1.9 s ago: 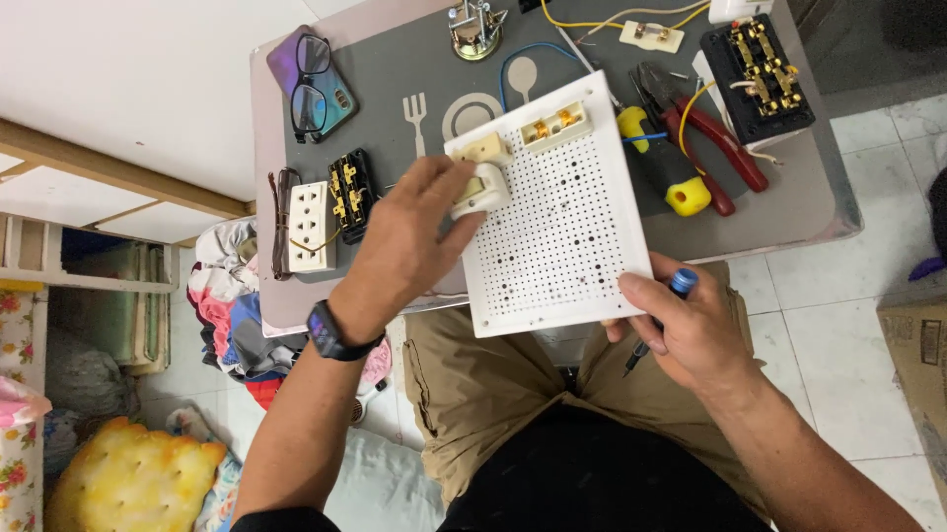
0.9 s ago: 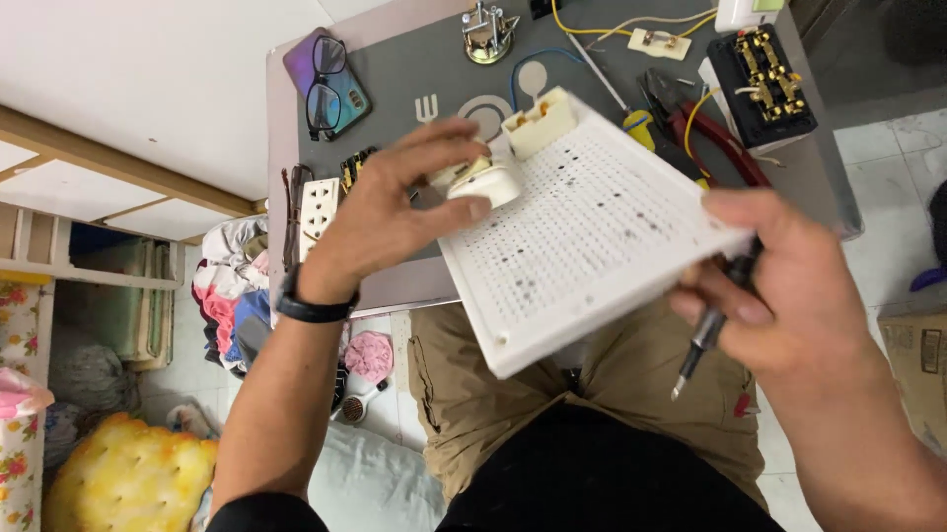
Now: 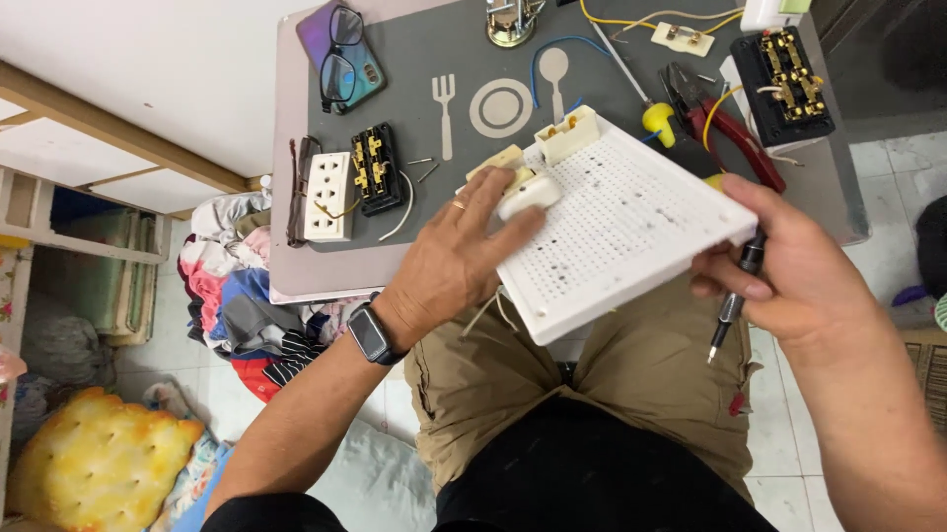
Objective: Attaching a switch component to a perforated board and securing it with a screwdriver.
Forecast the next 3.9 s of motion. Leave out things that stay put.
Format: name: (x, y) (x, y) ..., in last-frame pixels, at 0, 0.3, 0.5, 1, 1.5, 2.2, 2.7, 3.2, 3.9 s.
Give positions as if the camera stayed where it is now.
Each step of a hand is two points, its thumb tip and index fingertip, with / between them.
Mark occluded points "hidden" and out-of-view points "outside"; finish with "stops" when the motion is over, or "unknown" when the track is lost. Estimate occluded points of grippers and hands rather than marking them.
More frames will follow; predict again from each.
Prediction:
white perforated board: (610, 222) (572, 130) (553, 114) (578, 126) (605, 196) (568, 210) stops
white rocker switch: (528, 192) (511, 135) (509, 138) (504, 143) (521, 165) (513, 190) (508, 187) (511, 188) (515, 180)
black precision screwdriver with blue cap: (737, 290) (674, 286) (584, 235) (567, 243) (605, 312) (730, 340) (573, 218) (582, 211) (577, 208)
left hand: (508, 245)/(532, 214) (498, 204)/(502, 138) (486, 192)/(494, 129) (488, 186)/(499, 121) (500, 197)/(522, 153) (489, 234)/(512, 187) (503, 213)/(481, 161) (499, 200)/(486, 161) (505, 198)/(490, 160)
right hand: (727, 181)/(702, 215) (625, 224)/(609, 231) (509, 194)/(514, 203) (507, 203)/(508, 232) (546, 269)/(548, 290) (791, 311)/(677, 291) (532, 225)/(539, 170) (548, 222)/(545, 179) (550, 215)/(546, 168)

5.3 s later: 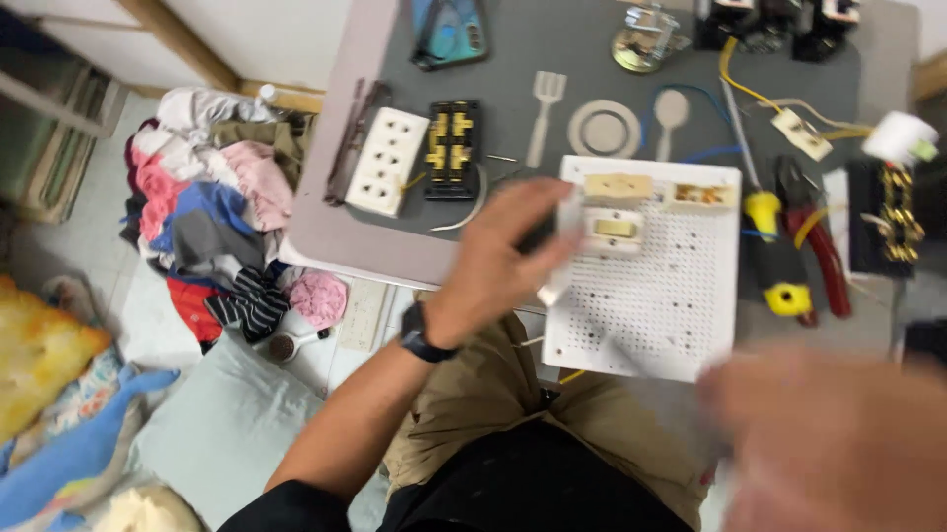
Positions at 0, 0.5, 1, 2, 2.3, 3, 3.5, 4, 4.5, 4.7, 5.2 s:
black precision screwdriver with blue cap: (673, 406) (724, 396) (801, 379) (833, 408) (815, 417) (739, 339) (783, 350) (791, 358) (770, 353) (765, 354) (791, 392)
small metal screw: (502, 158) (554, 178) (627, 205) hidden hidden hidden hidden hidden hidden hidden hidden
left hand: (580, 241)/(578, 188) (486, 145)/(498, 162) (620, 194)/(629, 192) (527, 163)/(550, 160) (473, 171)/(482, 185) (537, 216)/(515, 216) (512, 202)/(511, 213) (570, 226)/(587, 244) (621, 252)/(607, 275) (618, 257)/(643, 257) (615, 253)/(648, 210)

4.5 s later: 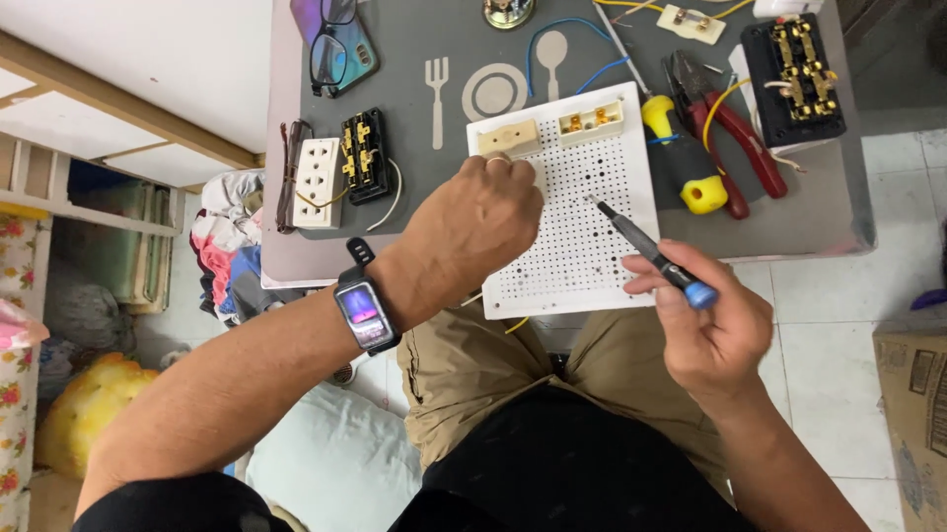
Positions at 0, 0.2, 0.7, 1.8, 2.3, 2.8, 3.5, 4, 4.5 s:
white rocker switch: (505, 178) (508, 178) (514, 176) (520, 188) (516, 193) stops
black precision screwdriver with blue cap: (653, 251) (649, 254) (667, 282) (639, 294) (637, 290) (638, 286) (638, 284) (637, 279) (642, 267)
left hand: (509, 197)/(504, 222) (504, 203)/(525, 195) (504, 200)/(514, 151) (512, 198)/(519, 167) (502, 209)/(514, 192) (501, 216)/(511, 177) (499, 212)/(511, 184) (501, 210)/(511, 181) (497, 208)/(507, 176)
right hand: (663, 284)/(663, 247) (659, 286)/(655, 248) (685, 315)/(679, 264) (663, 319)/(650, 270) (663, 312)/(650, 265) (664, 308)/(652, 266) (665, 307)/(653, 264) (667, 304)/(656, 259) (677, 286)/(665, 252)

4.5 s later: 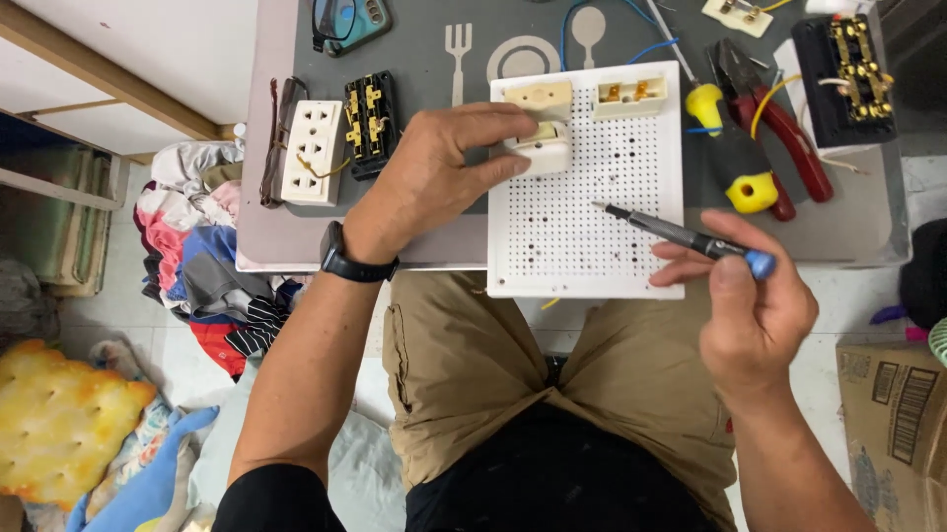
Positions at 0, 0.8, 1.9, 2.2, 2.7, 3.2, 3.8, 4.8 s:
white perforated board: (584, 180) (584, 180) (584, 180) (584, 180) (584, 180) (584, 180) (581, 169) (555, 169)
white rocker switch: (540, 146) (541, 147) (542, 143) (542, 145) (545, 142) (541, 147) (538, 138) (509, 117)
black precision screwdriver with blue cap: (684, 235) (682, 220) (689, 208) (693, 209) (704, 206) (708, 197) (696, 375) (593, 317)
left hand: (524, 162)/(538, 127) (522, 171)/(538, 134) (526, 168)/(545, 120) (523, 169)/(544, 122) (524, 168)/(547, 118) (522, 179)/(544, 119) (574, 158)/(520, 126) (503, 122)/(488, 90)
right hand: (728, 255)/(709, 221) (730, 237)/(711, 204) (724, 209)/(723, 184) (731, 210)/(731, 178) (747, 205)/(761, 167) (756, 196)/(769, 158) (655, 284)/(658, 333) (539, 302)/(575, 333)

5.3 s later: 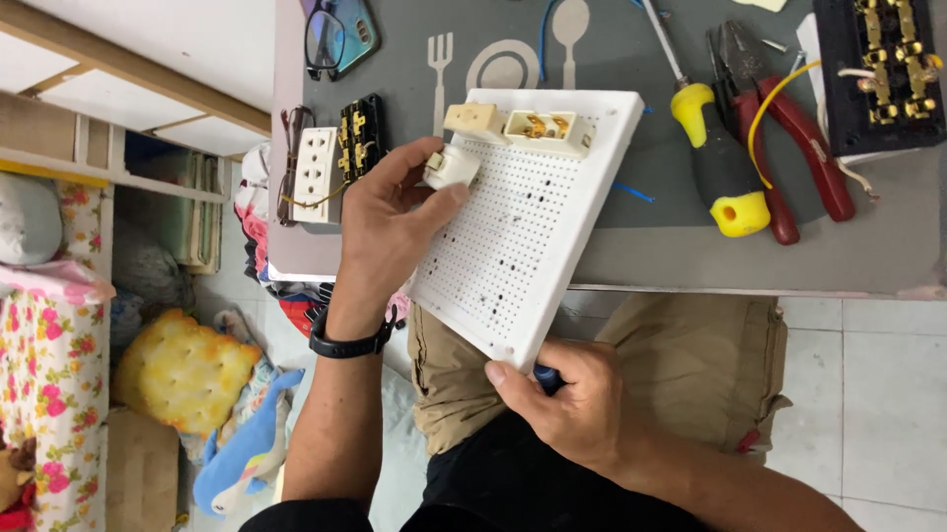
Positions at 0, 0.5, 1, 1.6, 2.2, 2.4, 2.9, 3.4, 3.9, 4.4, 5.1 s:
white perforated board: (518, 222) (518, 229) (519, 228) (522, 231) (525, 232) (525, 231) (535, 229) (547, 224) (547, 227) (531, 230) (531, 230)
white rocker switch: (453, 167) (453, 163) (446, 160) (455, 160) (462, 161) (466, 160) (475, 163) (487, 167) (490, 175) (471, 181) (475, 186)
black precision screwdriver with blue cap: (549, 380) (566, 359) (562, 358) (568, 360) (580, 356) (584, 354) (614, 382) (647, 391) (661, 346) (572, 264) (572, 268)
left hand: (464, 190)/(443, 146) (459, 187)/(441, 140) (454, 186)/(433, 141) (463, 185)/(445, 137) (472, 188)/(457, 139) (474, 190)/(456, 137) (491, 195)/(467, 146) (510, 191)/(481, 147) (511, 206)/(491, 156) (450, 208)/(468, 159) (454, 200)/(476, 157)
right hand: (497, 364)/(529, 392) (520, 350)/(562, 386) (514, 349)/(563, 384) (522, 351)/(554, 386) (534, 346)/(540, 372) (537, 344)/(551, 375) (552, 332)/(578, 374) (593, 319)/(601, 351) (598, 332)/(622, 350) (499, 215)/(519, 158) (489, 203)/(501, 184)

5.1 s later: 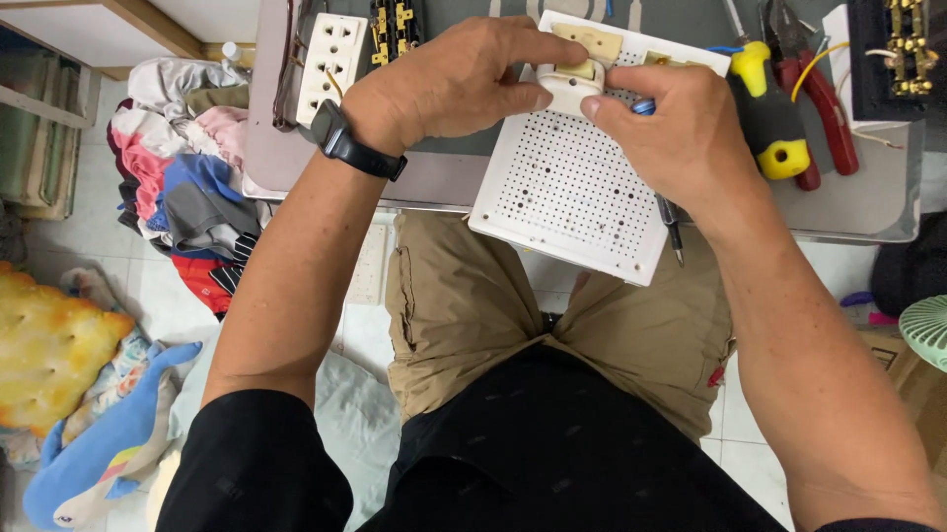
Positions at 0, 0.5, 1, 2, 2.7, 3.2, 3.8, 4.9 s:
black precision screwdriver with blue cap: (661, 180) (667, 174) (669, 177) (656, 169) (754, 90) (747, 103) outside outside
left hand: (546, 97)/(582, 50) (553, 103)/(584, 49) (537, 96)/(584, 46) (549, 108)/(591, 56) (610, 94)/(567, 49) (601, 105)/(568, 56) (604, 105)/(561, 57) (606, 102)/(550, 57)
right hand: (589, 103)/(592, 89) (589, 104)/(609, 69) (600, 113)/(612, 65) (597, 99)/(609, 72) (705, 51)/(705, 9) (706, 98)/(729, 31) outside outside

